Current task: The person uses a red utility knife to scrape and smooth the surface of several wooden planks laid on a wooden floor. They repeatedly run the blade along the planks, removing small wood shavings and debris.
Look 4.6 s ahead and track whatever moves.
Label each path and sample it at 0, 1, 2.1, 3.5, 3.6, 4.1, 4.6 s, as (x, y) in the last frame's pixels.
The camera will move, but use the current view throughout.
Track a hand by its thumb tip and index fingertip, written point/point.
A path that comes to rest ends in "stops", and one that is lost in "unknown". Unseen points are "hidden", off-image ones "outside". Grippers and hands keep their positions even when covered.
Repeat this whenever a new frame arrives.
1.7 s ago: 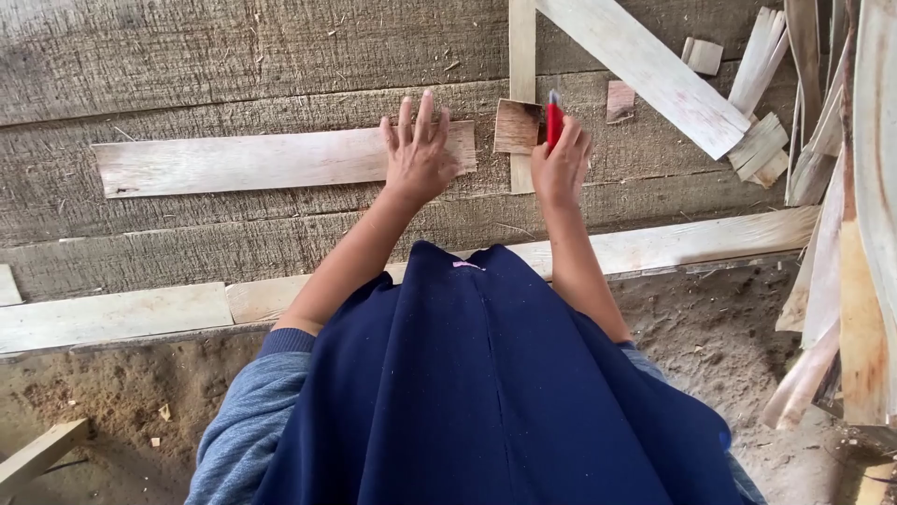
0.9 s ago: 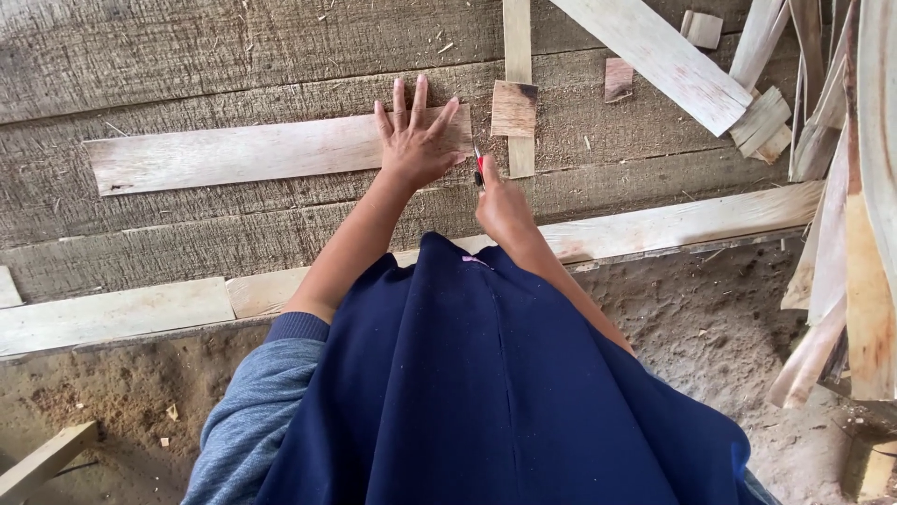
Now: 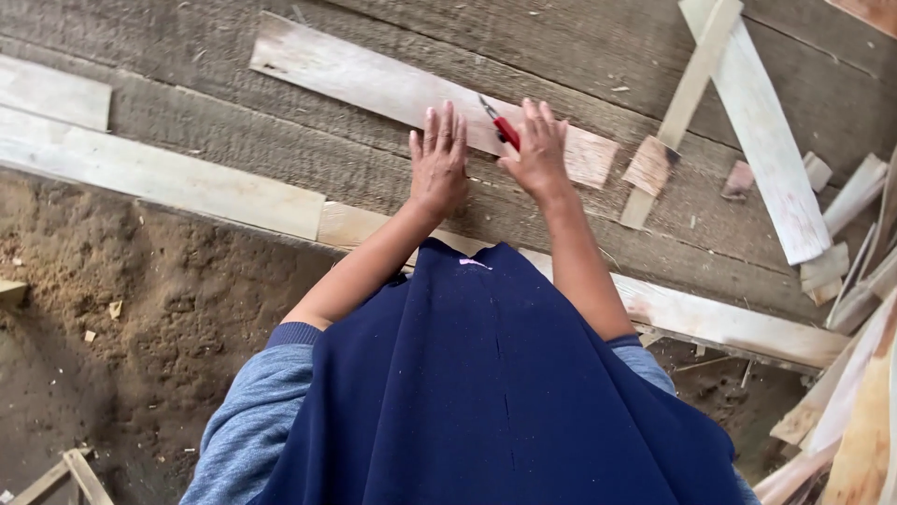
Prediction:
red utility knife: (506, 130) (451, 136) (79, 37) outside outside outside outside
whitish-pink wood veneer strip: (432, 102) (368, 109) outside outside outside outside outside
left hand: (463, 165)/(462, 118) (380, 129)/(386, 127) (19, 70)/outside outside outside outside outside
right hand: (500, 164)/(514, 132) (444, 170)/(461, 143) (88, 85)/(82, 25) outside outside outside outside

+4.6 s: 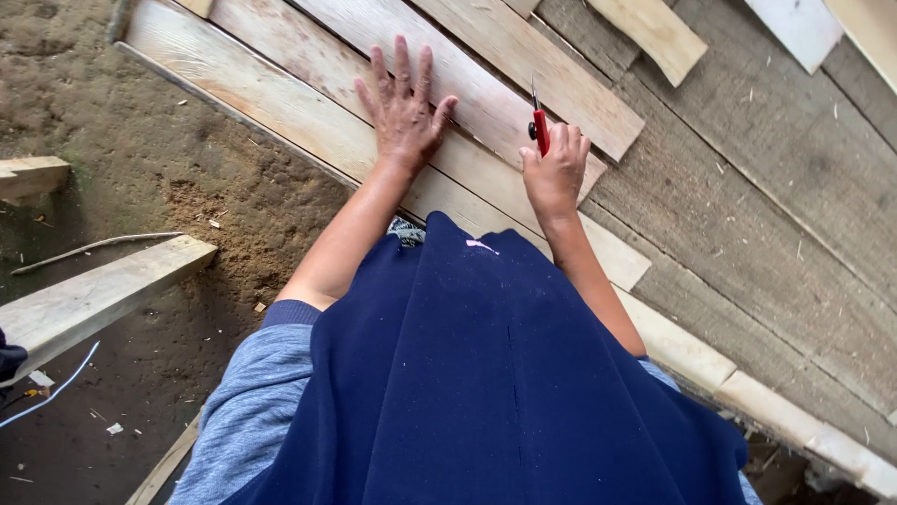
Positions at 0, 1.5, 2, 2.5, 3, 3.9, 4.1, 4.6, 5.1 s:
red utility knife: (541, 130) (533, 133) (523, 131) (511, 129) stops
whitish-pink wood veneer strip: (442, 73) (442, 71) (441, 68) (423, 63) stops
right hand: (522, 150)/(542, 139) (525, 146)/(542, 129) (505, 156)/(534, 132) (503, 148)/(524, 141) (503, 149)/(527, 137) (498, 151)/(525, 136) (501, 153)/(526, 134) stops

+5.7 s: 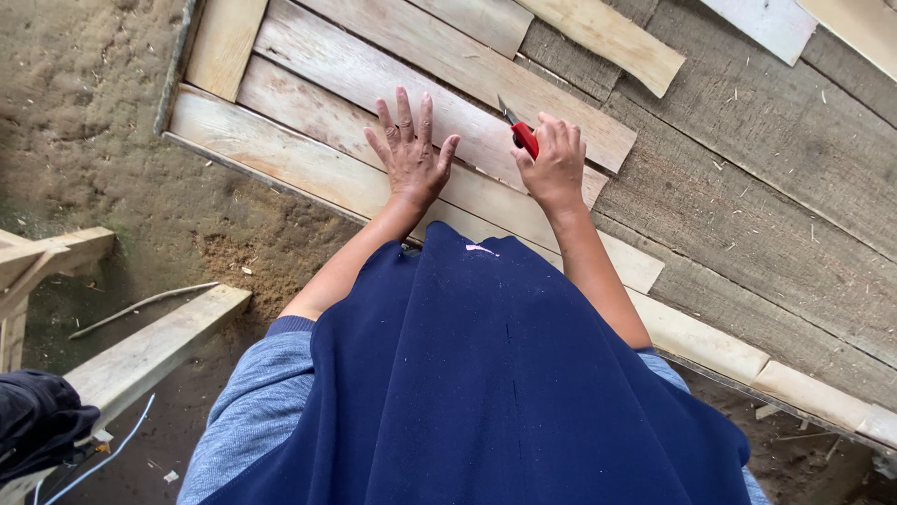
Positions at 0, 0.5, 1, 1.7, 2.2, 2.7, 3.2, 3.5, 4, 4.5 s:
red utility knife: (524, 137) (512, 91) (512, 93) (512, 92) (515, 92) (513, 94) (535, 62) (522, 40) stops
left hand: (458, 137)/(426, 95) (453, 67)/(439, 20) (453, 68)/(439, 16) (449, 68)/(440, 20) (450, 68)/(440, 19) (449, 68)/(440, 20) (449, 52)/(437, 6) (454, 11)/outside (453, 0)/outside (453, 0)/outside
right hand: (513, 148)/(534, 139) (506, 113)/(521, 80) (509, 111)/(520, 91) (511, 114)/(521, 93) (510, 117)/(523, 94) (510, 116)/(524, 95) (526, 75)/(541, 69) (510, 57)/(528, 33) (513, 52)/(527, 35) (512, 54)/(528, 41)

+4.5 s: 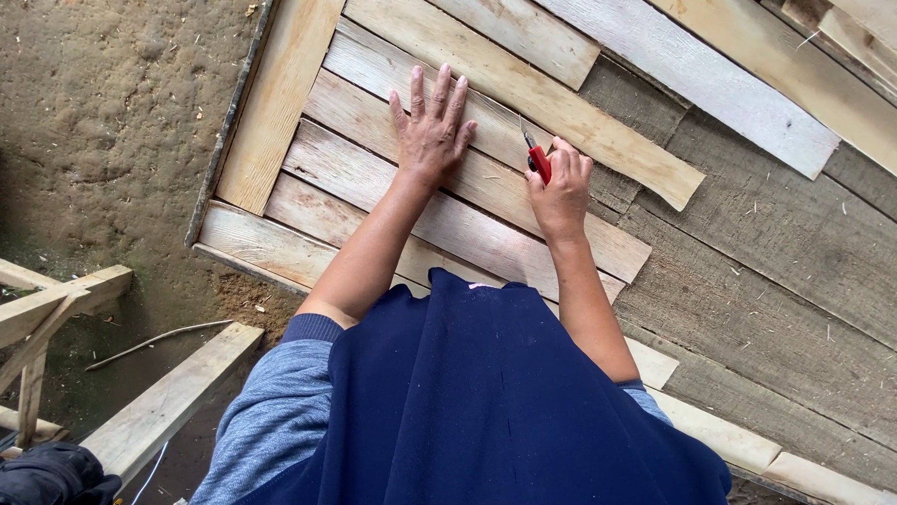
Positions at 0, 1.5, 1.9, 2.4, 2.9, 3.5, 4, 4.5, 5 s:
red utility knife: (540, 161) (548, 156) (546, 156) (556, 156) (584, 142) stops
left hand: (474, 121)/(464, 78) (472, 123)/(462, 79) (473, 122)/(462, 78) (473, 122)/(461, 77) (496, 96)/(490, 48) (493, 97)/(485, 54) stops
right hand: (531, 171)/(547, 163) (535, 168)/(548, 153) (533, 169)/(548, 158) (542, 165)/(557, 159) (586, 162)/(589, 152) stops

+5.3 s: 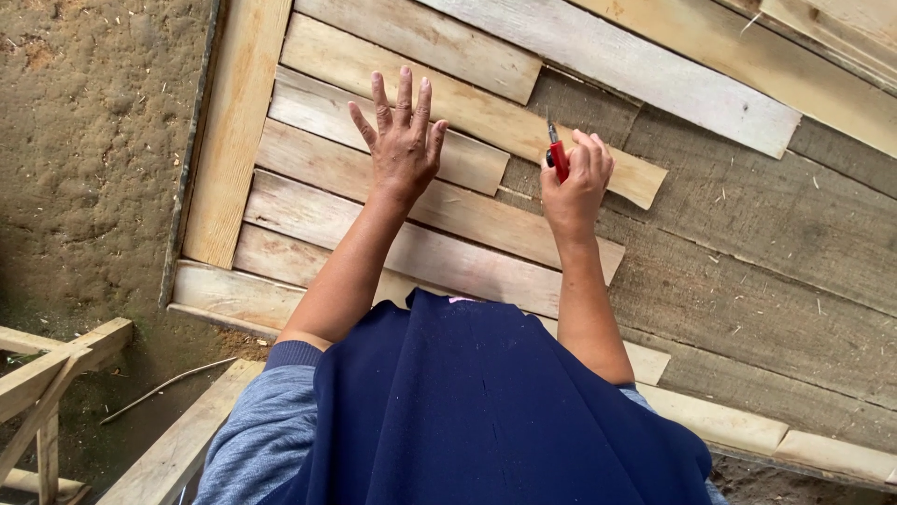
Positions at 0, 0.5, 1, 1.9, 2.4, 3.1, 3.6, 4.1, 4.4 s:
red utility knife: (559, 159) (562, 232) (566, 311) (554, 343) (616, 374) (798, 452) (792, 426) (650, 340) (581, 283)
left hand: (444, 122)/(427, 80) (506, 251)/(499, 211) (536, 312)/(526, 279) (522, 352)/(511, 321) (592, 376)/(609, 356) (769, 458)/(781, 445) (753, 441)/(759, 423) (600, 357)/(602, 339) (511, 315)/(505, 286)
right hand: (549, 156)/(563, 164) (552, 239)/(566, 236) (567, 321)/(576, 314) (550, 351)/(563, 346) (609, 381)/(623, 378) (790, 453)/(804, 451) (778, 425)/(794, 424) (634, 340)/(651, 339) (569, 294)/(581, 284)

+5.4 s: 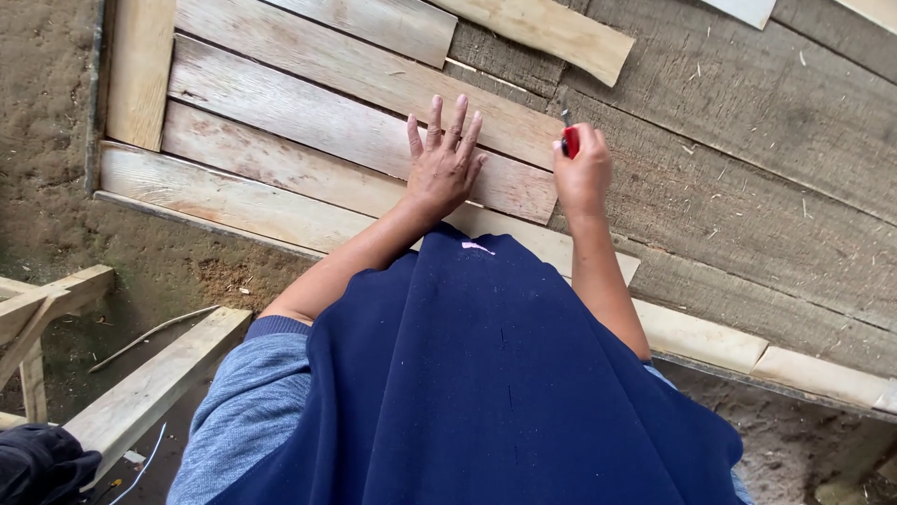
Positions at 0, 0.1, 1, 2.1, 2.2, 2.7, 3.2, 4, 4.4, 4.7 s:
red utility knife: (570, 140) (586, 140) (531, 169) (499, 236) (497, 236) (491, 234) (540, 231) (546, 224) (542, 219) (553, 222)
long beige veneer strip with reddish specks: (392, 196) (392, 196) (392, 196) (392, 196) (392, 196) (392, 196) (392, 196) (392, 196) (401, 180) (411, 180)
left hand: (485, 158)/(479, 117) (487, 157)/(480, 114) (490, 161)/(484, 118) (448, 236)/(444, 226) (446, 233)/(443, 228) (456, 259)/(438, 251) (480, 265)/(474, 259) (481, 284)/(481, 253) (484, 287)/(476, 255) (482, 270)/(471, 257)
right hand: (554, 148)/(566, 139) (573, 141)/(580, 138) (507, 188)/(531, 142) (481, 244)/(492, 221) (478, 245)/(490, 218) (478, 244)/(486, 213) (521, 244)/(538, 233) (527, 232)/(540, 221) (540, 244)/(537, 226) (547, 251)/(545, 231)

